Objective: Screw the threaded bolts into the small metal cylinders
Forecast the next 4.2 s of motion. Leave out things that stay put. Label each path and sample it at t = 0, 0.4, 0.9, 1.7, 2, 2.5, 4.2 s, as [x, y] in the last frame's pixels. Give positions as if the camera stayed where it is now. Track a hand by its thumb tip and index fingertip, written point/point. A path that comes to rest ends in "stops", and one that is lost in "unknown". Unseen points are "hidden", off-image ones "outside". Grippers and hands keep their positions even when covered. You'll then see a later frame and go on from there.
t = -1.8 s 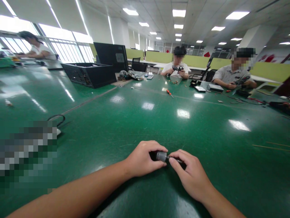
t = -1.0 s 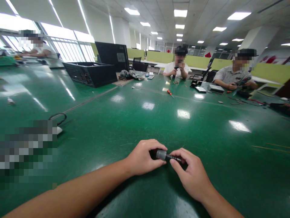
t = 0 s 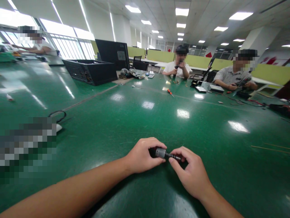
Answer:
small metal cylinder with black shaft: [161, 153] [161, 153] [161, 152] [160, 153] [160, 153] [159, 150] [103, 143]
small metal coil spring: [173, 157] [173, 157] [174, 156] [175, 156] [174, 157] [175, 156] [193, 148]
left hand: [163, 160]/[167, 151] [163, 160]/[167, 151] [163, 160]/[167, 150] [163, 159]/[166, 150] [163, 159]/[166, 150] [162, 156]/[166, 148] [110, 148]/[107, 127]
right hand: [172, 159]/[171, 159] [173, 159]/[171, 159] [173, 159]/[171, 159] [173, 159]/[172, 158] [173, 158]/[172, 158] [173, 158]/[172, 158] [195, 140]/[192, 154]

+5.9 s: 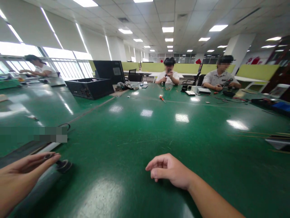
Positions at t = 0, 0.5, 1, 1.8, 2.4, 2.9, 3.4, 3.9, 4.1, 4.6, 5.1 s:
small metal cylinder with black shaft: [64, 166] [68, 159] [151, 149] [152, 147] [151, 146] stops
right hand: [149, 176]/[147, 173] [151, 173]/[149, 170] [172, 152]/[169, 140] [164, 158]/[161, 152] [161, 154]/[161, 156] [162, 153]/[162, 156] [162, 152]/[162, 156] [162, 150]/[163, 157] stops

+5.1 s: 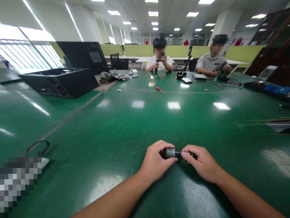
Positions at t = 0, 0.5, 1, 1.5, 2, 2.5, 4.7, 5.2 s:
small metal cylinder with black shaft: [170, 153] [171, 153] [170, 152] [168, 150] [168, 149] [167, 149] [68, 215] [100, 183]
small metal coil spring: [180, 154] [182, 153] [183, 152] [184, 150] [185, 149] [186, 147] hidden hidden
left hand: [176, 160]/[176, 150] [177, 160]/[176, 150] [176, 158]/[174, 148] [173, 155]/[173, 146] [173, 155]/[172, 145] [173, 154]/[170, 145] unknown
right hand: [182, 154]/[182, 160] [182, 154]/[183, 161] [183, 153]/[181, 156] [184, 152]/[182, 151] [185, 151]/[182, 149] [186, 150]/[183, 148] [181, 205]/[171, 192] [181, 206]/[171, 193]

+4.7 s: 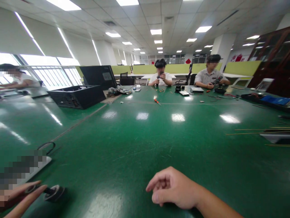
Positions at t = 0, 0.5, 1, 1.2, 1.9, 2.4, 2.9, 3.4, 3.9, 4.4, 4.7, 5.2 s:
small metal cylinder with black shaft: [54, 193] [84, 176] [102, 165] [143, 161] [154, 160] [154, 161] [155, 161] [155, 160] [155, 160] [154, 159] stops
small metal coil spring: hidden hidden hidden [149, 161] [164, 163] [164, 163] [166, 164] [167, 163] [167, 163] [166, 161] stops
right hand: [150, 205]/[146, 195] [150, 207]/[146, 196] [159, 176]/[156, 167] [176, 156]/[172, 148] [166, 168]/[163, 162] [165, 169]/[162, 161] [165, 168]/[163, 168] [165, 167]/[164, 167] [165, 167]/[164, 167] [165, 165]/[165, 166] [166, 165]/[165, 165] [168, 164]/[166, 163]

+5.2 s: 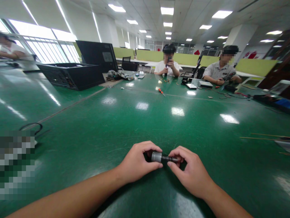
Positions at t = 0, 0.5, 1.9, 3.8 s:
small metal cylinder with black shaft: [157, 157] [156, 155] [154, 152] outside
small metal coil spring: [170, 159] [172, 157] [174, 153] [158, 197]
left hand: [161, 165]/[162, 156] [161, 163]/[162, 153] [160, 159]/[160, 149] [106, 214]/[110, 189]
right hand: [172, 163]/[169, 162] [172, 161]/[171, 161] [175, 149]/[175, 160] [159, 204]/[158, 193]

